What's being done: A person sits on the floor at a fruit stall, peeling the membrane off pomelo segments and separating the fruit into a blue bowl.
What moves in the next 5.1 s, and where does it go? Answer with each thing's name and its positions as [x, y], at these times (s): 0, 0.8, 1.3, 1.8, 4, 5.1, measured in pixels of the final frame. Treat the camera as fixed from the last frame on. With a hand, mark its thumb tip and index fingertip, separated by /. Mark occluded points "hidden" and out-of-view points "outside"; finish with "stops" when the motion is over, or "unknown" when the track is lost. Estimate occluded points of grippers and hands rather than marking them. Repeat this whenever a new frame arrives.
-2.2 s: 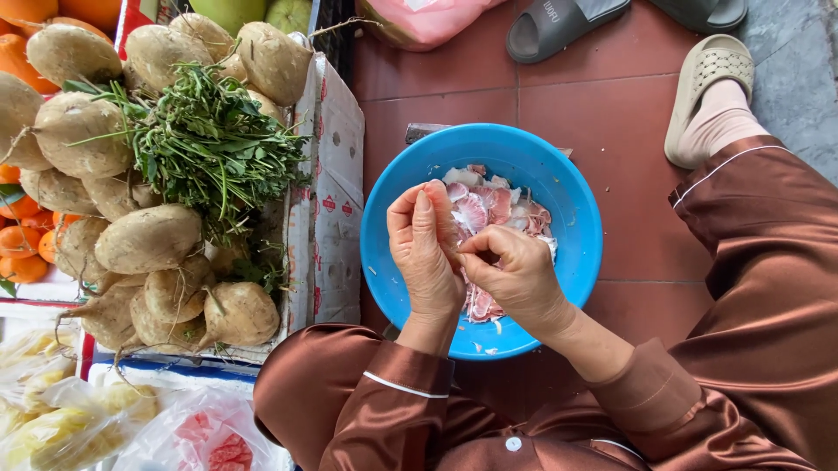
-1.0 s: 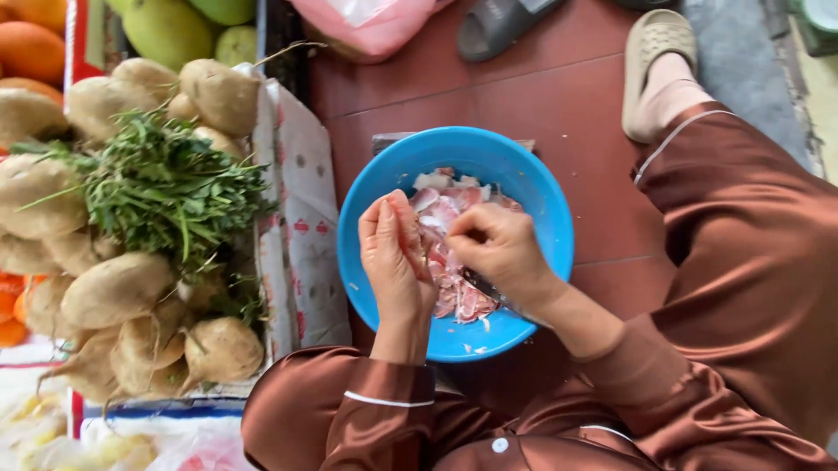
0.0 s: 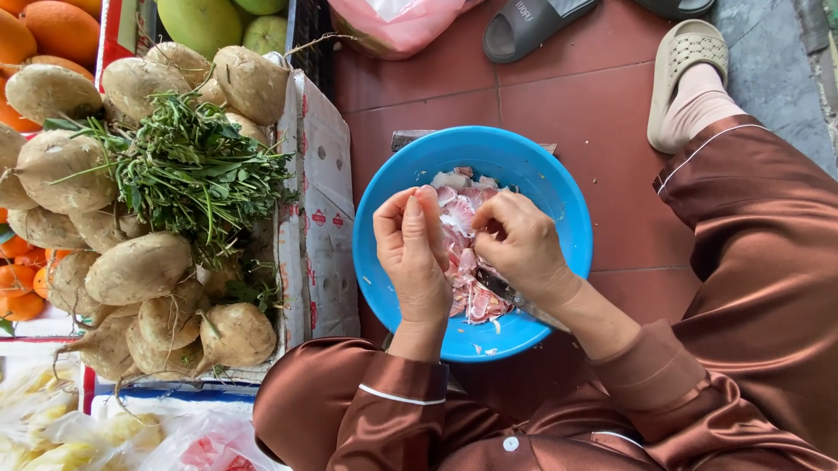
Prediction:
left hand: [412, 204]/[413, 195] [424, 210]/[421, 197] [429, 217]/[427, 206] [418, 221]/[417, 209] [414, 206]/[436, 195] [391, 202]/[417, 188]
right hand: [479, 236]/[474, 232] [450, 264]/[447, 259] [449, 267]/[451, 265] [460, 268]/[457, 266] [518, 266]/[516, 259] [531, 282]/[497, 251]

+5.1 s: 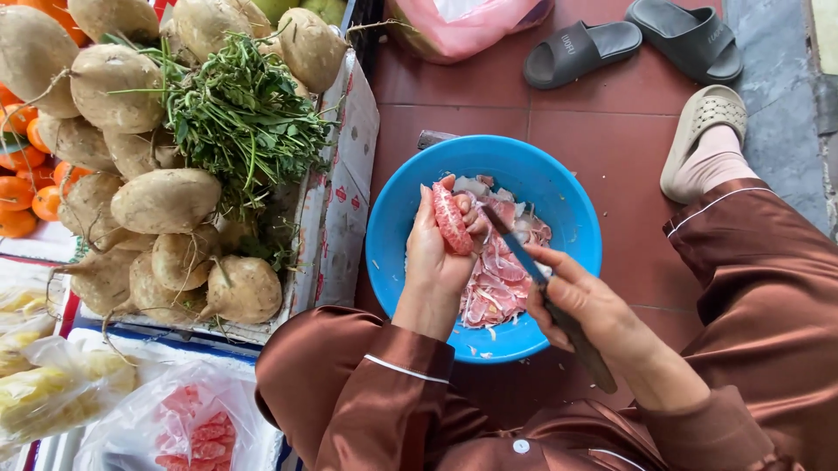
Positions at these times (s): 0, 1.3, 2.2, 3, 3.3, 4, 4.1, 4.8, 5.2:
dark-bladed knife with wooden handle: [545, 289] [514, 278] [502, 282] [502, 297] [501, 298] [493, 285] [498, 286] [535, 262] [602, 307]
peeled pink pomelo segment: [450, 218] [467, 217] [463, 215] [453, 216] [456, 219] [461, 223] [470, 225] [482, 248] [473, 239]
left hand: [420, 186]/[448, 175] [432, 185]/[460, 181] [433, 188]/[459, 175] [419, 196]/[441, 181] [420, 197]/[444, 185] [436, 203]/[444, 192] [430, 201]/[446, 193] [465, 196]/[488, 196] [452, 196]/[483, 195]
right hand: [557, 281]/[523, 247] [492, 298]/[490, 234] [507, 302]/[498, 237] [502, 309]/[496, 238] [504, 309]/[496, 240] [495, 298]/[496, 226] [500, 303]/[499, 231] [543, 281]/[515, 227] [582, 270]/[566, 202]

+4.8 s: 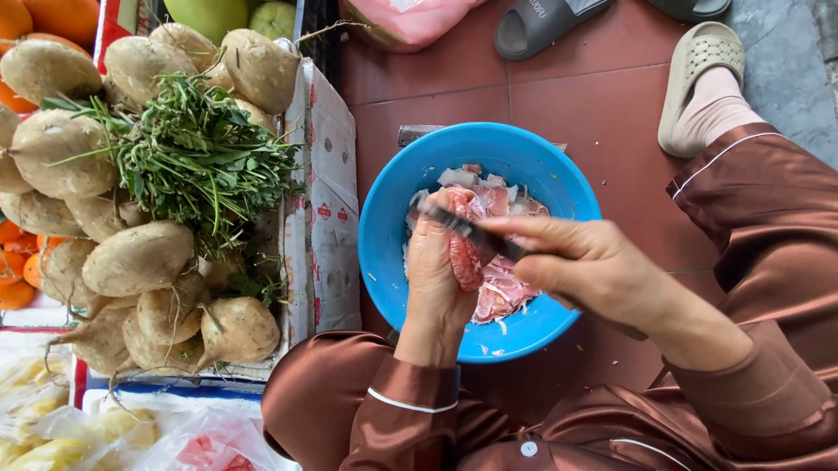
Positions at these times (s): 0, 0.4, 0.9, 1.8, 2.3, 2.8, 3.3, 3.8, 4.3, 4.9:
dark-bladed knife with wooden handle: [521, 255] [596, 293] [504, 288] [504, 288] [504, 288] [504, 288] [504, 288] [504, 288] [504, 288] [500, 272]
peeled pink pomelo segment: [463, 249] [451, 243] [271, 391] outside outside stops
pomelo segment with white pith and membrane: hidden hidden hidden hidden hidden hidden hidden hidden [441, 217] [395, 219]
left hand: [437, 199]/[461, 197] [424, 201]/[456, 196] [245, 343]/[261, 326] outside outside [380, 205]/[354, 182] [425, 222]/[415, 215] [431, 229]/[421, 220] [432, 229]/[421, 220] [369, 207]/[381, 211]
right hand: [526, 276]/[492, 225] [565, 261]/[542, 192] [503, 274]/[502, 254] [515, 285]/[514, 267] [497, 271]/[500, 267] [459, 212]/[471, 196] [502, 193]/[500, 176] [495, 201]/[493, 193] [447, 184]/[457, 177] [488, 295]/[487, 247]

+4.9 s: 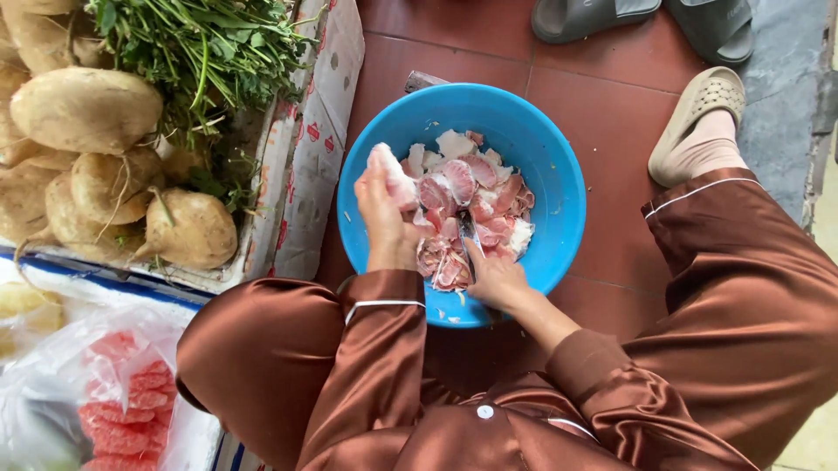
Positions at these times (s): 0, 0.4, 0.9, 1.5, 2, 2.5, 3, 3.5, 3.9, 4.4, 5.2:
dark-bladed knife with wooden handle: [477, 264] [545, 266] [549, 234] [482, 280] [489, 281] [480, 268] [491, 265] [490, 247] [505, 244] [524, 226] [522, 279]
pomelo segment with white pith and membrane: [394, 178] [337, 130] [391, 172] [402, 183] [413, 184] [427, 203] [423, 207] [435, 203] [443, 207] [463, 230] [461, 240]
left hand: [371, 156]/[381, 165] [312, 120]/[320, 107] [366, 154]/[377, 164] [369, 161]/[385, 158] [383, 163]/[397, 159] [394, 169]/[408, 173] [406, 171]/[420, 170] [422, 166]/[437, 169] [430, 173]/[437, 179] [455, 202]/[476, 175] [457, 206]/[476, 200]
right hand: [461, 284]/[473, 236] [534, 267]/[524, 212] [539, 260]/[520, 253] [476, 310]/[476, 258] [484, 314]/[485, 256] [462, 297]/[475, 229] [473, 291]/[499, 217] [469, 281]/[502, 196] [487, 282]/[520, 196] [533, 243]/[526, 176] [517, 310]/[533, 233]

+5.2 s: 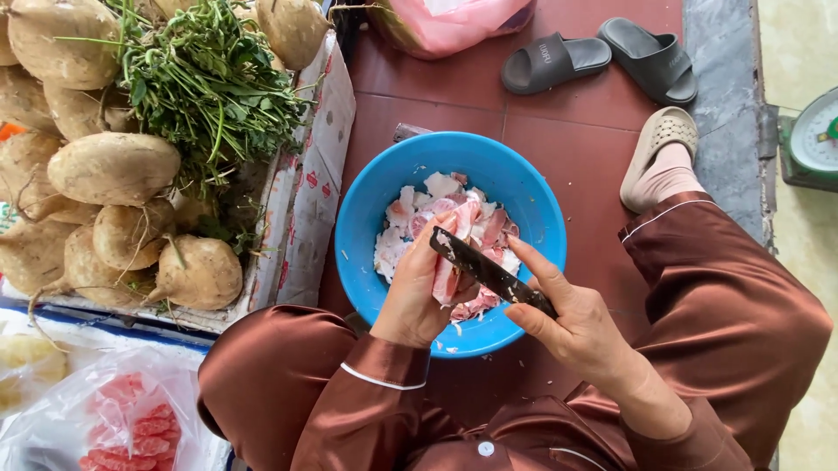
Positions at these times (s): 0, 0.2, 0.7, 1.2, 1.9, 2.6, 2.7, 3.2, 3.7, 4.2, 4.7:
dark-bladed knife with wooden handle: [511, 288] [497, 275] [495, 255] [488, 266] [505, 275] [494, 261] [499, 260] [512, 261] [497, 261] [501, 257] [508, 266]
pomelo segment with white pith and membrane: [452, 255] [459, 262] [462, 263] [465, 257] [457, 256] [467, 269] [467, 269] [464, 261] [471, 267] [481, 270] [467, 265]
left hand: [445, 224]/[461, 218] [451, 224]/[465, 226] [463, 224]/[463, 229] [459, 221]/[464, 234] [452, 217]/[451, 237] [463, 229]/[470, 225] [461, 230]/[475, 228] [454, 228]/[463, 221] [451, 230]/[465, 221] [465, 232]/[471, 226] [453, 230]/[466, 232]
right hand: [510, 313]/[516, 242] [492, 304]/[501, 233] [494, 284]/[501, 212] [480, 293]/[487, 223] [501, 301]/[508, 227] [501, 282]/[487, 232] [512, 278]/[493, 232] [528, 267]/[499, 228] [497, 284]/[488, 223] [513, 270]/[499, 227] [518, 267]/[493, 230]

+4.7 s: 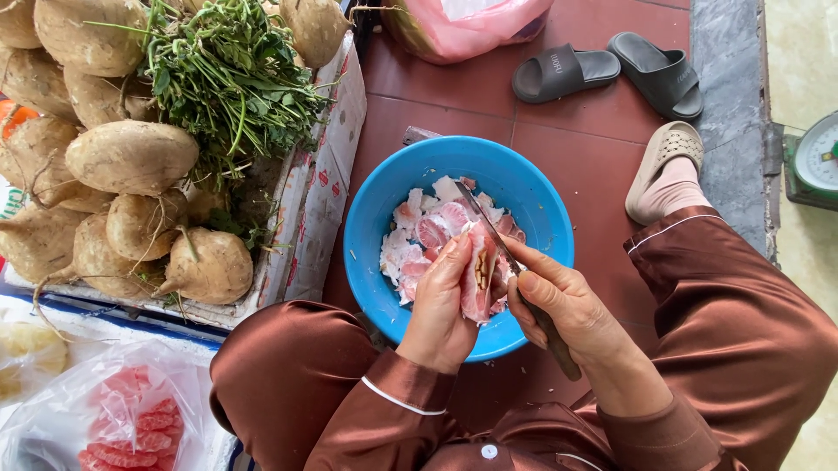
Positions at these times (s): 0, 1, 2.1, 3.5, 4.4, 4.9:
dark-bladed knife with wooden handle: [517, 275] [521, 275] [521, 279] [533, 285] stops
pomelo segment with white pith and membrane: [478, 272] [491, 267] [491, 269] [466, 266] [433, 242] [435, 247]
left hand: [465, 236]/[478, 239] [472, 237]/[470, 228] [470, 245]/[466, 237] [464, 241]/[468, 230] [397, 222]/[418, 194] [433, 226]/[419, 203]
right hand: [529, 275]/[504, 238] [533, 270]/[509, 233] [525, 271]/[499, 234] [489, 238]/[477, 243] [473, 270]/[483, 271] [460, 267]/[456, 261]

